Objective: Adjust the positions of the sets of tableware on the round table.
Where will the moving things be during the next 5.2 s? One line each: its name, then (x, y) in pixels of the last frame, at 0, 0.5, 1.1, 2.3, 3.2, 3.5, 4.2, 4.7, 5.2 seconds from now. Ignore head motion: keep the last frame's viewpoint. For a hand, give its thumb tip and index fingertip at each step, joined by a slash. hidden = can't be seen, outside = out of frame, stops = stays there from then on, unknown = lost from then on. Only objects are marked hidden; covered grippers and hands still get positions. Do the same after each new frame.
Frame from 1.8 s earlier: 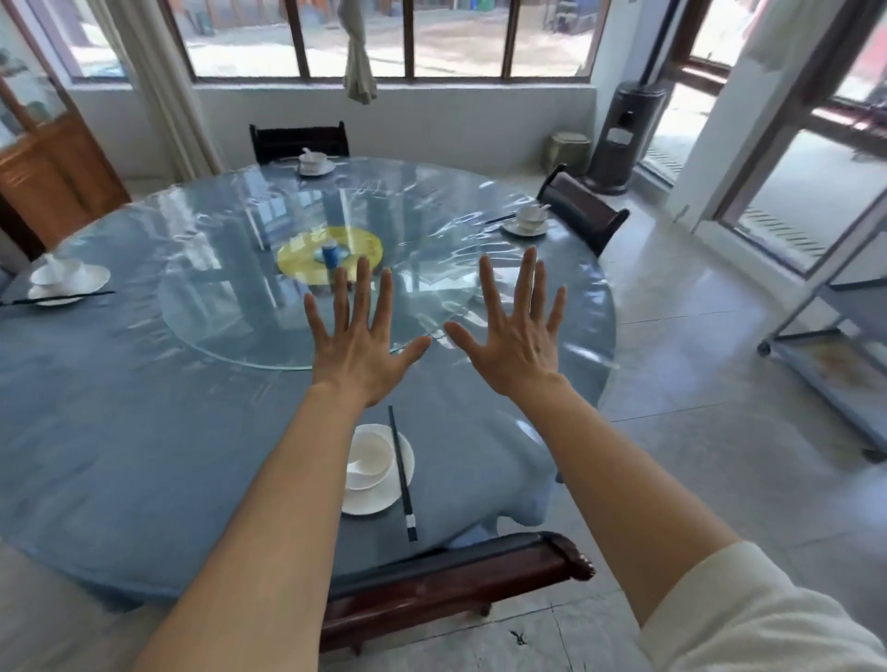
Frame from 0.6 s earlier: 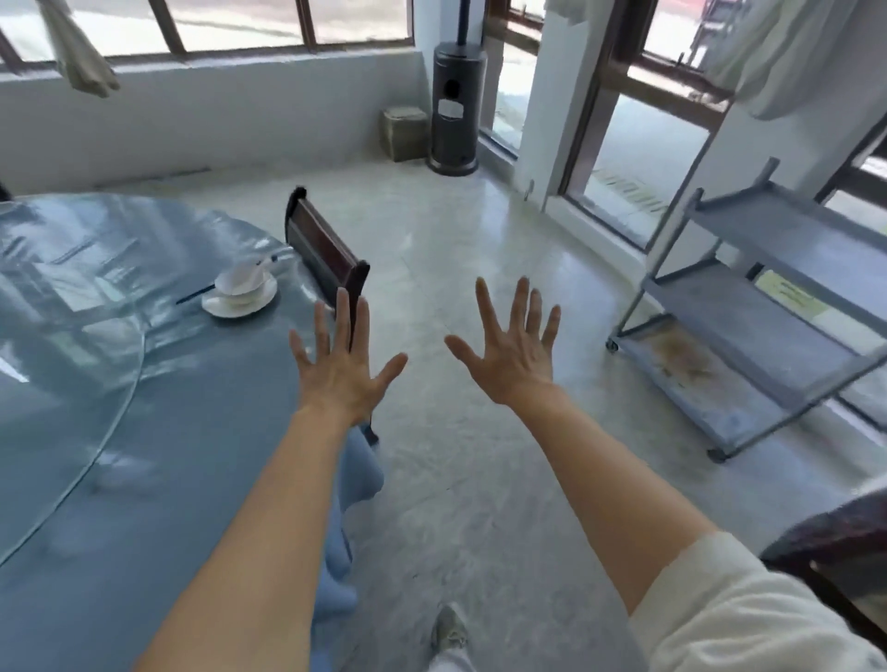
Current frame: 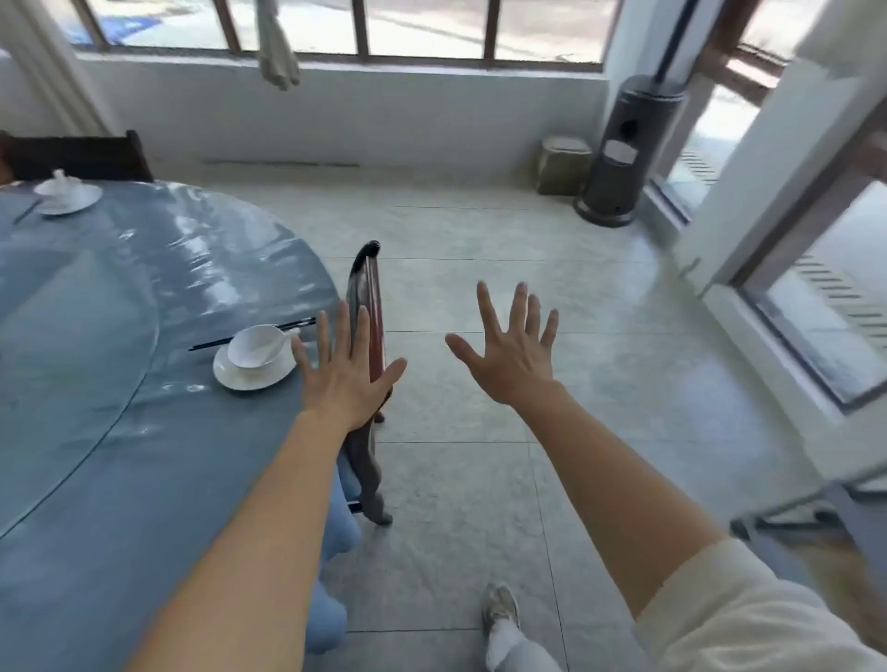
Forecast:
small white bowl: (258, 348) (258, 348) (258, 348) (263, 354) (262, 345) (261, 343) (259, 332) stops
white ceramic spoon: (274, 346) (274, 346) (274, 346) (259, 346) (261, 339) (260, 336) (258, 326) stops
pair of black chopsticks: (252, 334) (252, 334) (252, 334) (252, 334) (272, 331) stops
left hand: (400, 356)/(356, 307) (304, 305)/(254, 305) (247, 318)/(226, 352) (228, 355)/(221, 353) (241, 370)/(244, 370) (240, 370)/(244, 369) (239, 366)/(242, 361) (250, 357)/(244, 361) (245, 369)/(251, 364)
right hand: (452, 332)/(486, 281) (335, 260)/(333, 222) (269, 291)/(267, 294) (265, 319)/(272, 311) (263, 328)/(272, 320) (266, 323)/(272, 316) (268, 324)/(269, 312) (264, 310)/(271, 319) (263, 310)/(271, 319)

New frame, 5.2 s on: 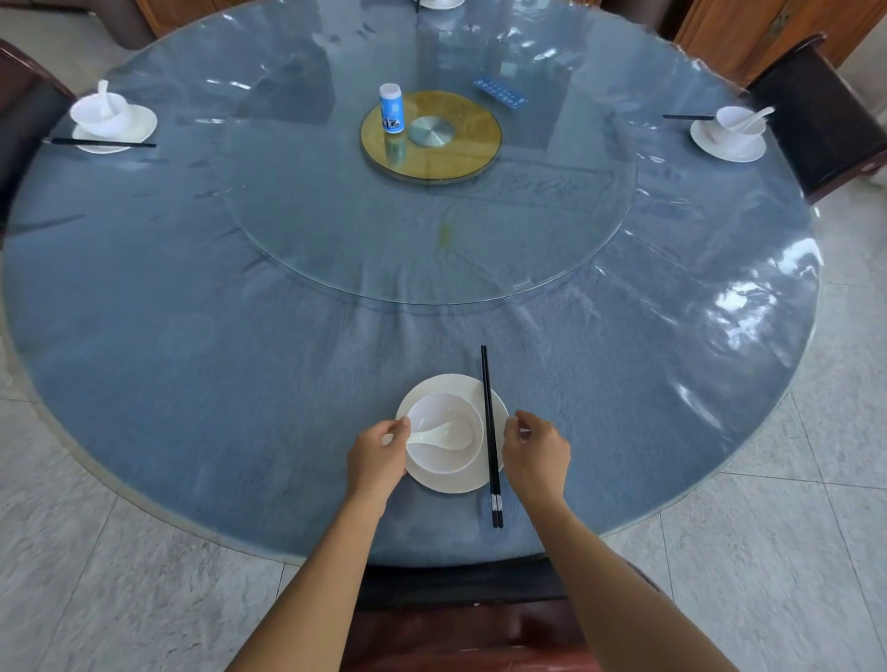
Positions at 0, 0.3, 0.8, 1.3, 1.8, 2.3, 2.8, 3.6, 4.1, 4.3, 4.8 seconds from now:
pair of black chopsticks: (491, 436) (491, 436) (491, 436) (504, 410) stops
left hand: (404, 419)/(410, 425) (408, 414)/(415, 425) (408, 411)/(415, 422) (418, 390)/(383, 375) (719, 344)/(684, 247) outside outside outside/(861, 50) (794, 88)/(758, 97) (789, 96)/(750, 104) (766, 109)/(751, 133)
right hand: (517, 422)/(506, 436) (492, 423)/(502, 455) (492, 421)/(498, 450) (513, 393)/(521, 391) (809, 339)/outside outside outside outside (811, 58)/(790, 25) (785, 70)/(753, 47) (765, 86)/(739, 94)

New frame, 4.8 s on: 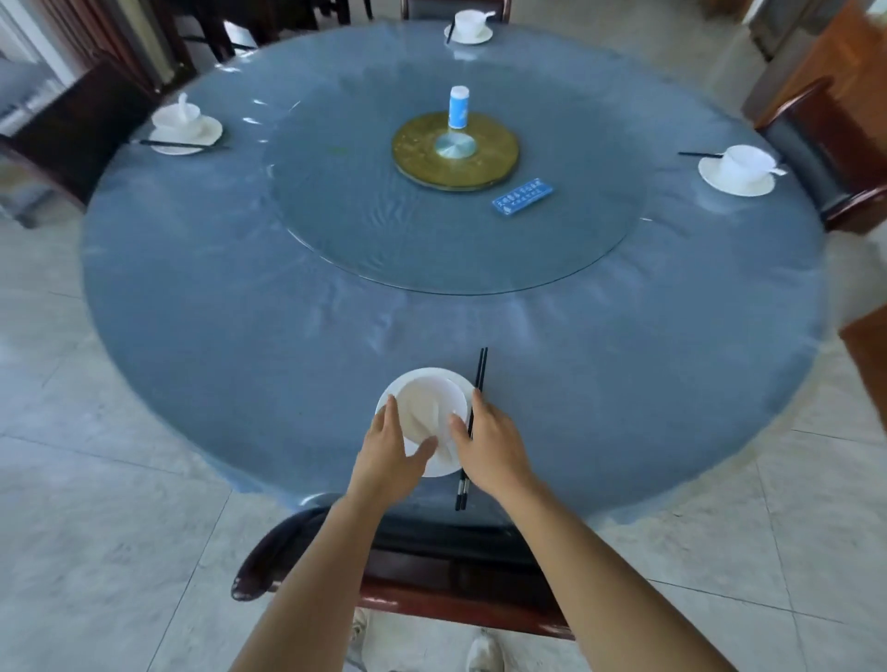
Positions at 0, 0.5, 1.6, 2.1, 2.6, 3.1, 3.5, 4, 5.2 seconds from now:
white ceramic spoon: (439, 423) (440, 408) (427, 416) (428, 416) (428, 416) (427, 416) (420, 407) stops
left hand: (436, 437)/(389, 394) (454, 430)/(411, 369) (428, 452)/(435, 369) (431, 452)/(436, 367) (430, 451)/(435, 367) (435, 453)/(432, 366) (443, 378)/(409, 312) (629, 345)/(594, 250) outside
right hand: (454, 413)/(469, 398) (457, 447)/(440, 447) (469, 426)/(470, 437) (467, 426)/(473, 443) (466, 425)/(472, 440) (472, 418)/(478, 444) (501, 376)/(542, 336) (699, 353)/(810, 299) outside

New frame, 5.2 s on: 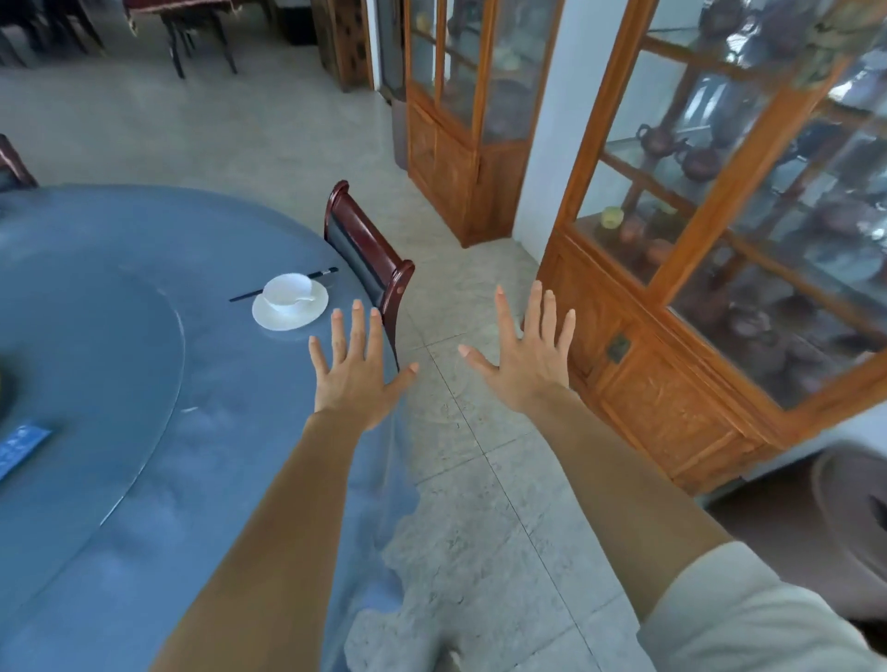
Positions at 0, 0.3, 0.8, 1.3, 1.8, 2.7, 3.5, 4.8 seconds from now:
left hand: (413, 363)/(371, 312) (431, 247)/(388, 215) (375, 190)/(332, 186) (289, 237)/(249, 255) (299, 257)/(259, 289) (315, 287)/(267, 297) (299, 300)/(300, 300) (312, 316)/(300, 313)
right hand: (466, 341)/(505, 286) (475, 223)/(500, 180) (405, 160)/(403, 130) (307, 192)/(284, 175) (288, 252)/(249, 252) (320, 283)/(283, 283) (319, 281)/(280, 281) (279, 272)/(289, 273)

